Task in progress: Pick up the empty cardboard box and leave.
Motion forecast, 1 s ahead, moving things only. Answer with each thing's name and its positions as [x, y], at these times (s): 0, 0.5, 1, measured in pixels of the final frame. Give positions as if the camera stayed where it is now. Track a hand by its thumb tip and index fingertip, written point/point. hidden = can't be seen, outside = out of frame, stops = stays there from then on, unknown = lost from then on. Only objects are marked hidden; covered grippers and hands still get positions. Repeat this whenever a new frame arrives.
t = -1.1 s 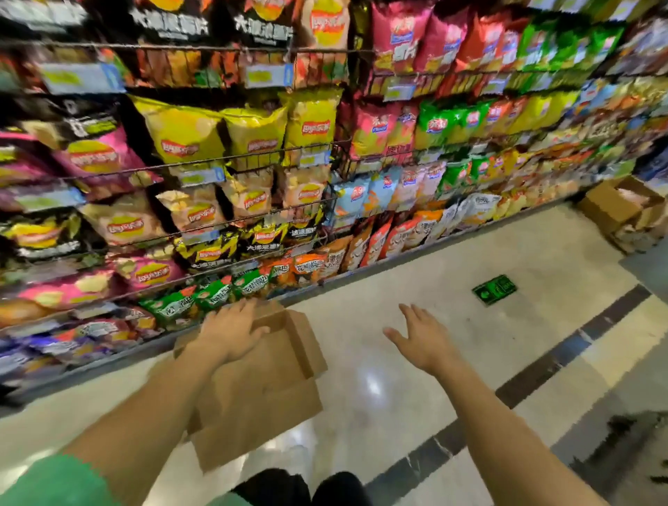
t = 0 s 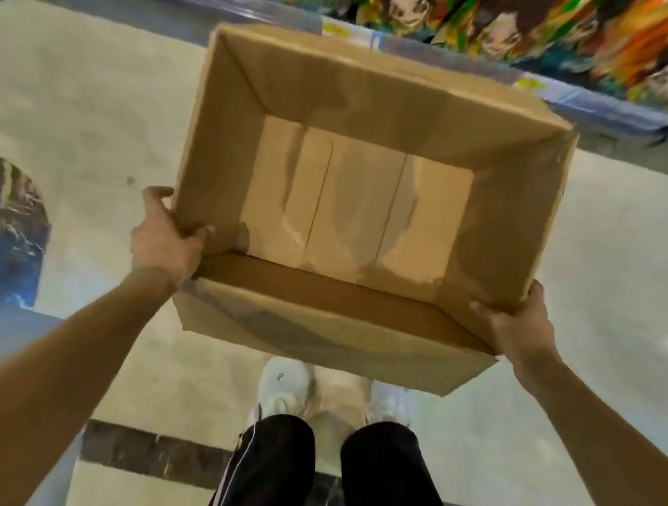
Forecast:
empty brown cardboard box: [360, 209] [269, 256] hidden
left hand: [212, 227]/[175, 196] outside unknown
right hand: [474, 300]/[514, 273] [584, 300]/[586, 257] unknown

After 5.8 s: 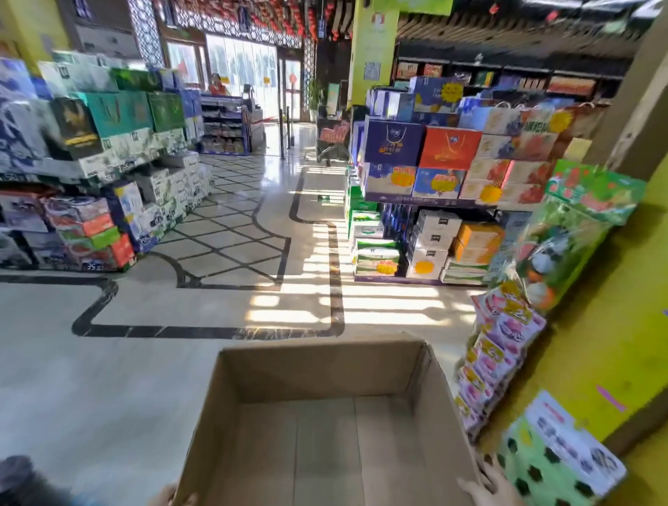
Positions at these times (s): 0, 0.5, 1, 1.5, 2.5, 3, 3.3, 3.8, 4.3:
empty brown cardboard box: hidden hidden hidden [384, 230] [384, 267] [378, 299] [378, 299] [376, 289] [377, 285]

